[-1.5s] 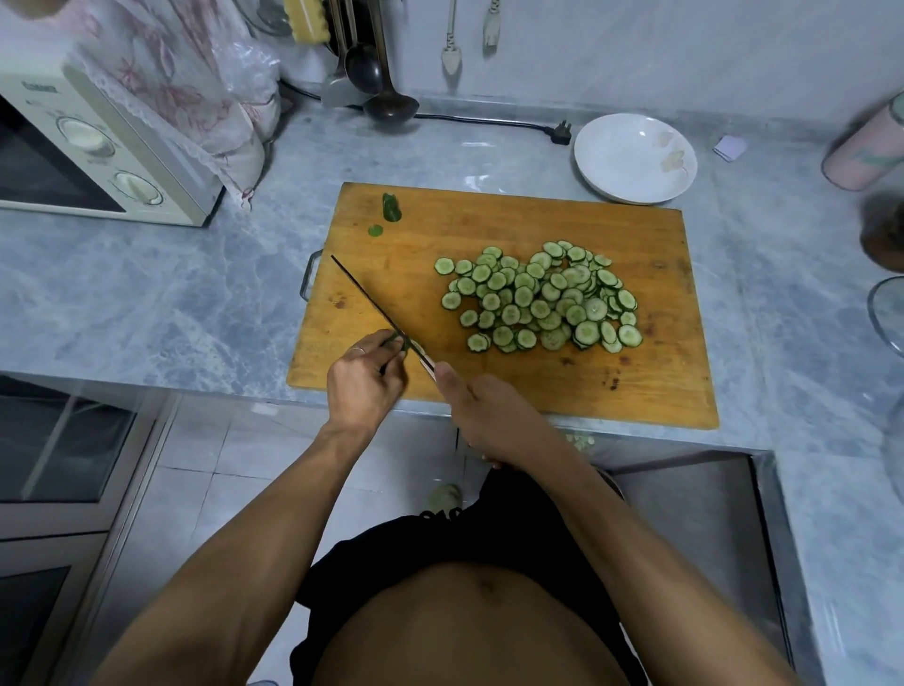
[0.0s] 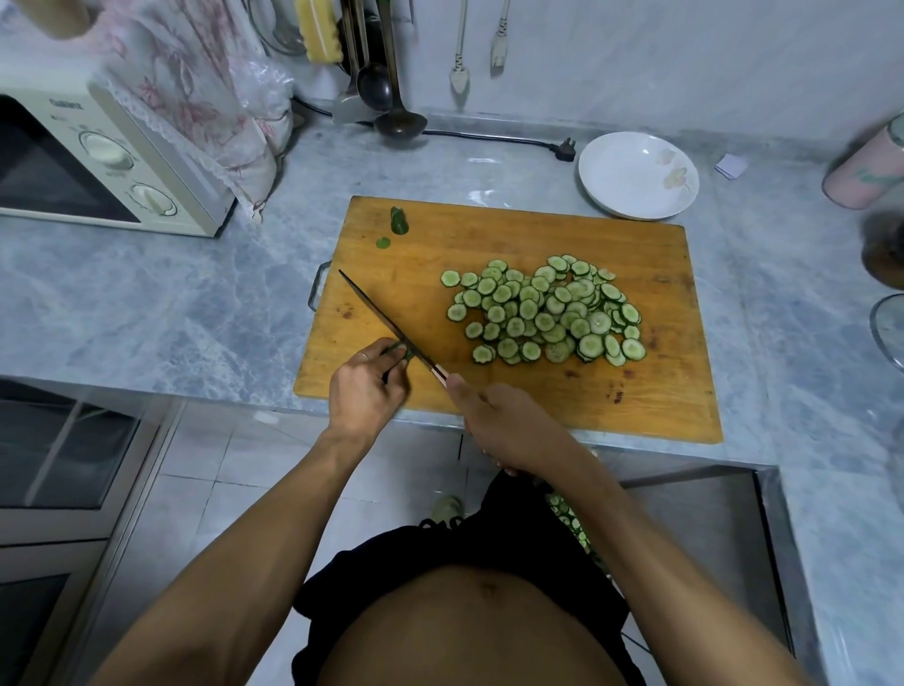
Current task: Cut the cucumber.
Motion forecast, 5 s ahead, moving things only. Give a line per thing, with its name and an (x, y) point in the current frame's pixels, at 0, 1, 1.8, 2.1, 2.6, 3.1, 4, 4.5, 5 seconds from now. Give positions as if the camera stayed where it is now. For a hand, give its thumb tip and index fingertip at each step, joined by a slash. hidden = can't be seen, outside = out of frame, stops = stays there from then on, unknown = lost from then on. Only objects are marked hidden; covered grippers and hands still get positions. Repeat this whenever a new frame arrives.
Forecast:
kitchen cleaver: (400, 334) (436, 315) (384, 325) (379, 318) (432, 299) (403, 311) (406, 314) (397, 306) (460, 302)
cucumber: (394, 362) (392, 359) (389, 361) (390, 357) (389, 364) (390, 358) (403, 343) (405, 339) (407, 350)
left hand: (397, 367)/(404, 356) (399, 366)/(404, 353) (397, 364)/(400, 355) (393, 369)/(402, 359) (400, 365)/(403, 355) (399, 361)/(398, 346) (411, 351)/(413, 343) (410, 349)/(414, 345) (412, 353)/(415, 336)
right hand: (449, 369)/(477, 432) (469, 336)/(483, 402) (432, 360)/(466, 422) (420, 354)/(448, 412) (469, 332)/(492, 391) (452, 342)/(470, 404) (460, 350)/(493, 407) (439, 339)/(468, 392) (498, 328)/(512, 390)

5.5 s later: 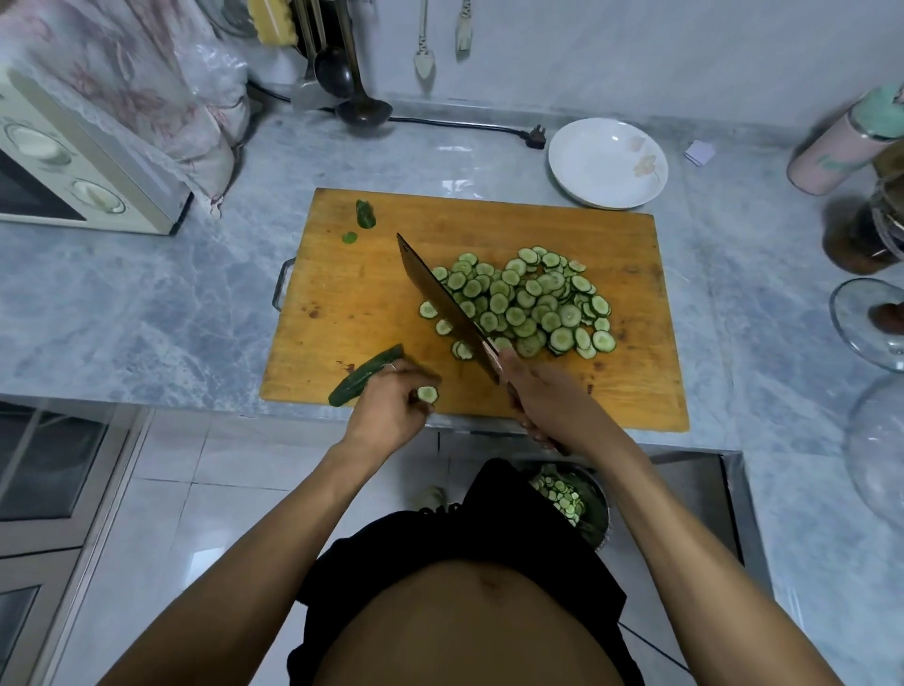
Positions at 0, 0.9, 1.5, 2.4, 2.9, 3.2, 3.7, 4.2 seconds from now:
kitchen cleaver: (452, 313) (495, 311) (505, 318) (519, 331) (520, 316) (491, 294) (417, 315) (396, 322)
cucumber: (363, 375) (363, 375) (363, 375) (363, 375) (379, 357) (387, 348) (392, 346) (380, 346)
left hand: (420, 406)/(438, 385) (490, 347)/(511, 345) (526, 327)/(519, 300) (484, 297)/(492, 307) (457, 281)/(484, 265) (391, 337)/(392, 319) (391, 353)/(387, 332) (388, 344)/(381, 337)
right hand: (502, 341)/(519, 409) (543, 369)/(583, 376) (525, 359)/(565, 363) (536, 368)/(575, 368) (551, 359)/(586, 384) (527, 342)/(565, 380) (470, 357)/(498, 400) (447, 365)/(464, 416)

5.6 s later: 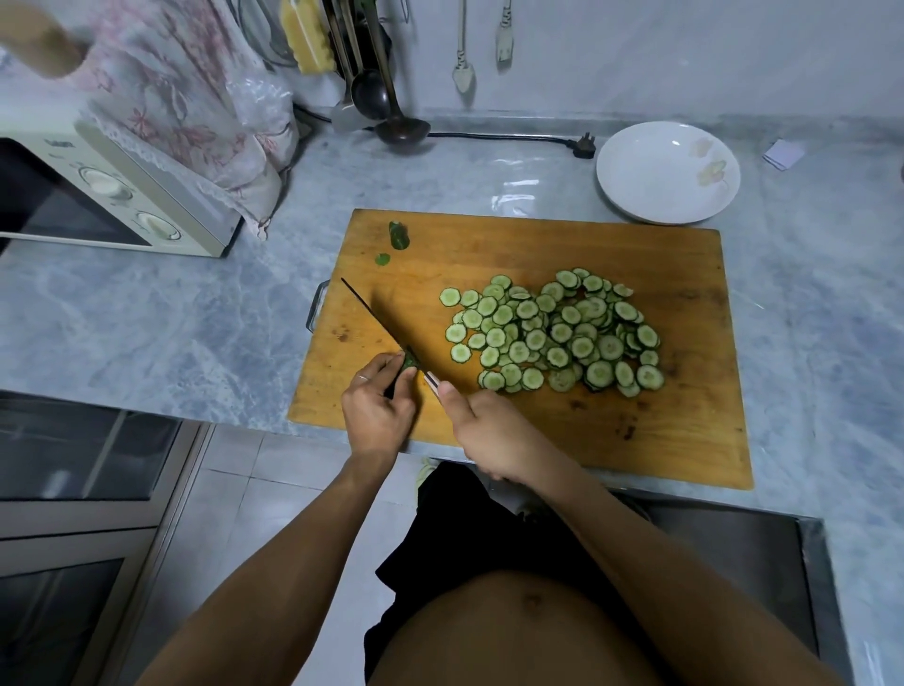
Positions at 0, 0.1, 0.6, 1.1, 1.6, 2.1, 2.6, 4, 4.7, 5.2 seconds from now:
kitchen cleaver: (400, 344) (396, 341) (429, 338) (401, 359) (394, 351) (434, 340) (402, 358) (412, 370) (395, 357) (440, 339)
right hand: (440, 376)/(468, 439) (437, 380)/(462, 439) (468, 380)/(481, 444) (450, 400)/(485, 462) (434, 386)/(461, 446) (475, 379)/(488, 441) (454, 401)/(474, 463) (465, 407)/(495, 468) (440, 387)/(473, 449) (481, 372)/(497, 432)

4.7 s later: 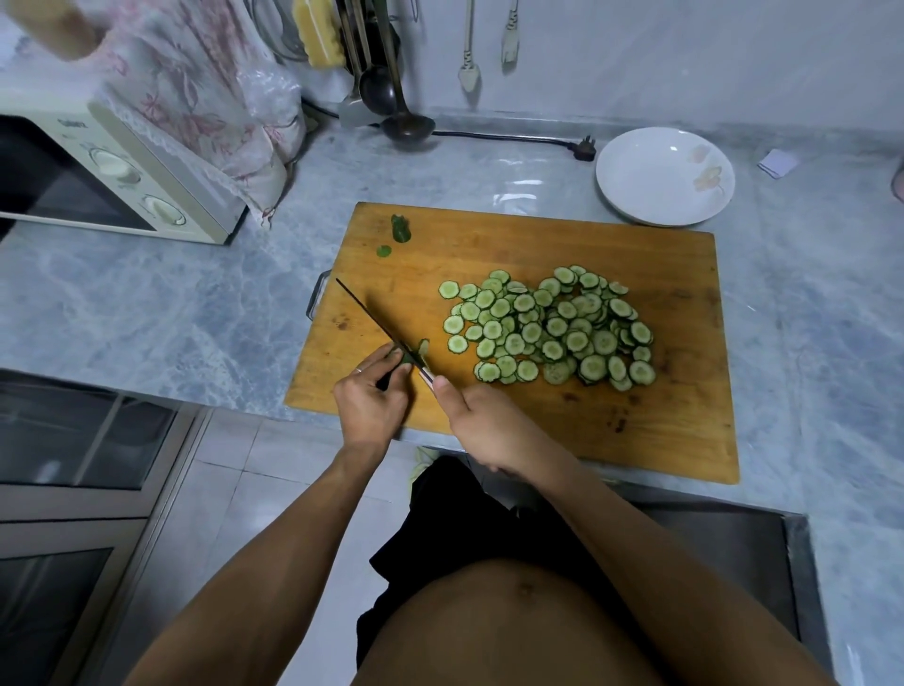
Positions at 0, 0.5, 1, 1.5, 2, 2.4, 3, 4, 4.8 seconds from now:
kitchen cleaver: (394, 339) (438, 324) (410, 344) (409, 335) (428, 328) (427, 338) (412, 341) (413, 346) (400, 340)
left hand: (401, 368)/(399, 352) (404, 373)/(402, 354) (413, 369)/(418, 359) (410, 370)/(409, 354) (411, 373)/(412, 355) (410, 374)/(411, 357) stops
right hand: (437, 371)/(467, 432) (477, 357)/(491, 417) (457, 389)/(489, 450) (453, 373)/(482, 439) (464, 356)/(475, 419) (475, 378)/(491, 439) (458, 376)/(481, 438) (468, 387)/(491, 447) (449, 372)/(487, 434)

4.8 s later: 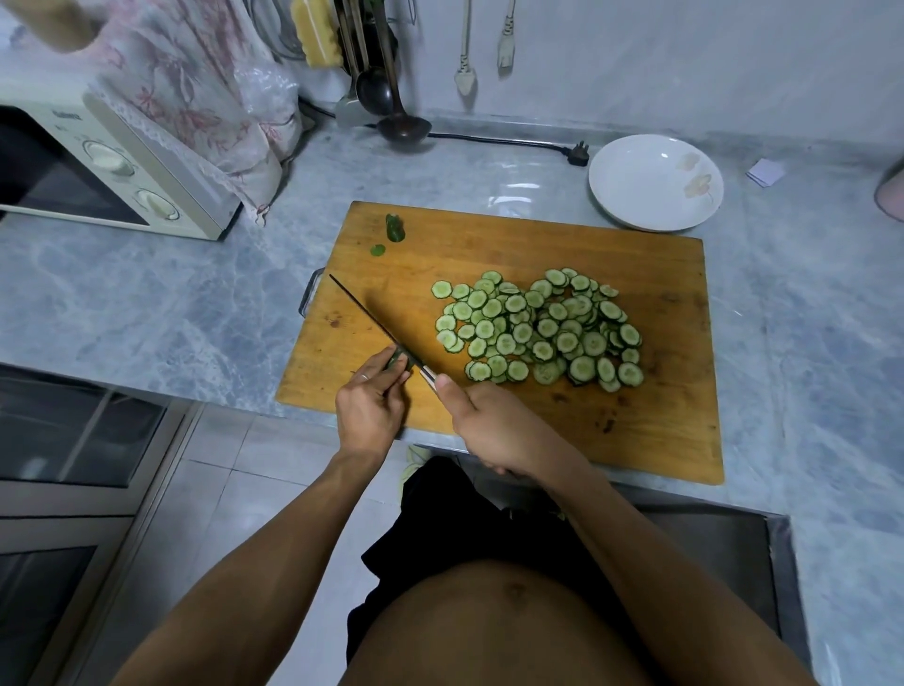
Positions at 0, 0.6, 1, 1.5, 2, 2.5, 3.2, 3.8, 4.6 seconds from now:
kitchen cleaver: (391, 337) (413, 328) (392, 349) (390, 347) (386, 338) (423, 316) (395, 356) (380, 340) (444, 325)
left hand: (391, 383)/(400, 362) (396, 378)/(399, 361) (393, 381)/(403, 366) (390, 384)/(403, 369) (389, 386)/(402, 368) (388, 381)/(396, 364) (386, 382)/(398, 364) (383, 386)/(395, 368) (400, 340)/(410, 328)
right hand: (439, 369)/(475, 431) (460, 363)/(479, 418) (444, 388)/(477, 445) (438, 387)/(477, 448) (425, 375)/(451, 434) (464, 351)/(480, 414) (447, 391)/(483, 455) (421, 373)/(455, 439) (494, 384)/(537, 399)

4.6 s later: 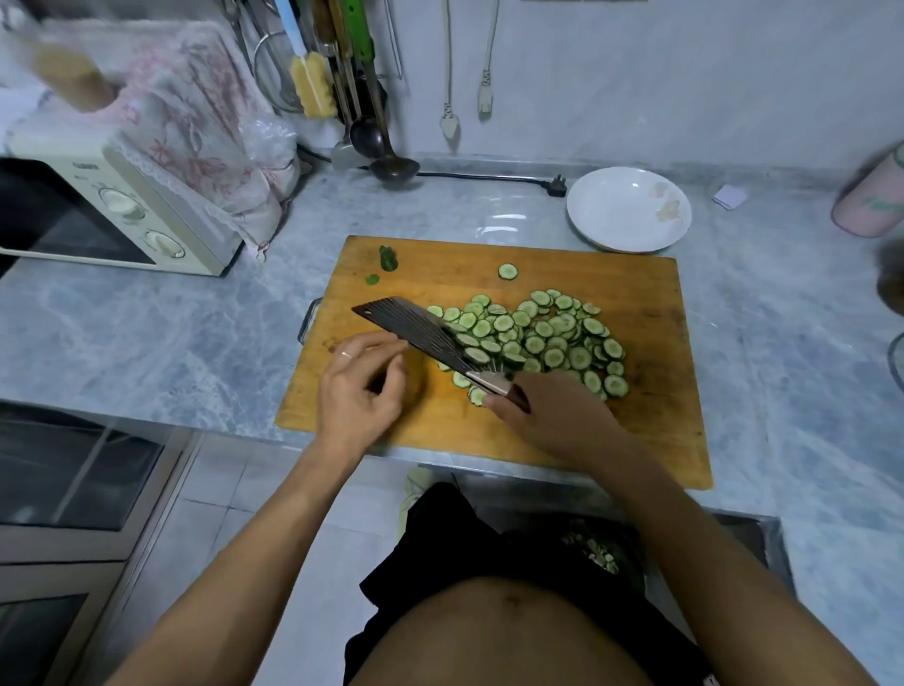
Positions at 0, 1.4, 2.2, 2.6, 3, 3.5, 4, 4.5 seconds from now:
kitchen cleaver: (435, 341) (484, 371) (390, 349) (407, 350) (375, 364) (380, 372) (377, 361) (372, 355)
left hand: (395, 357)/(403, 345) (438, 345)/(479, 333) (384, 396)/(377, 380) (375, 396)/(374, 375) (385, 396)/(389, 381) (385, 393)/(393, 384) (383, 398)/(390, 384) (384, 400)/(390, 384)
right hand: (484, 394)/(526, 408) (512, 415)/(549, 408) (438, 377)/(467, 426) (446, 367)/(449, 414) (421, 396)/(465, 426) (427, 415)/(470, 453) (426, 396)/(465, 442) (414, 388)/(443, 437)

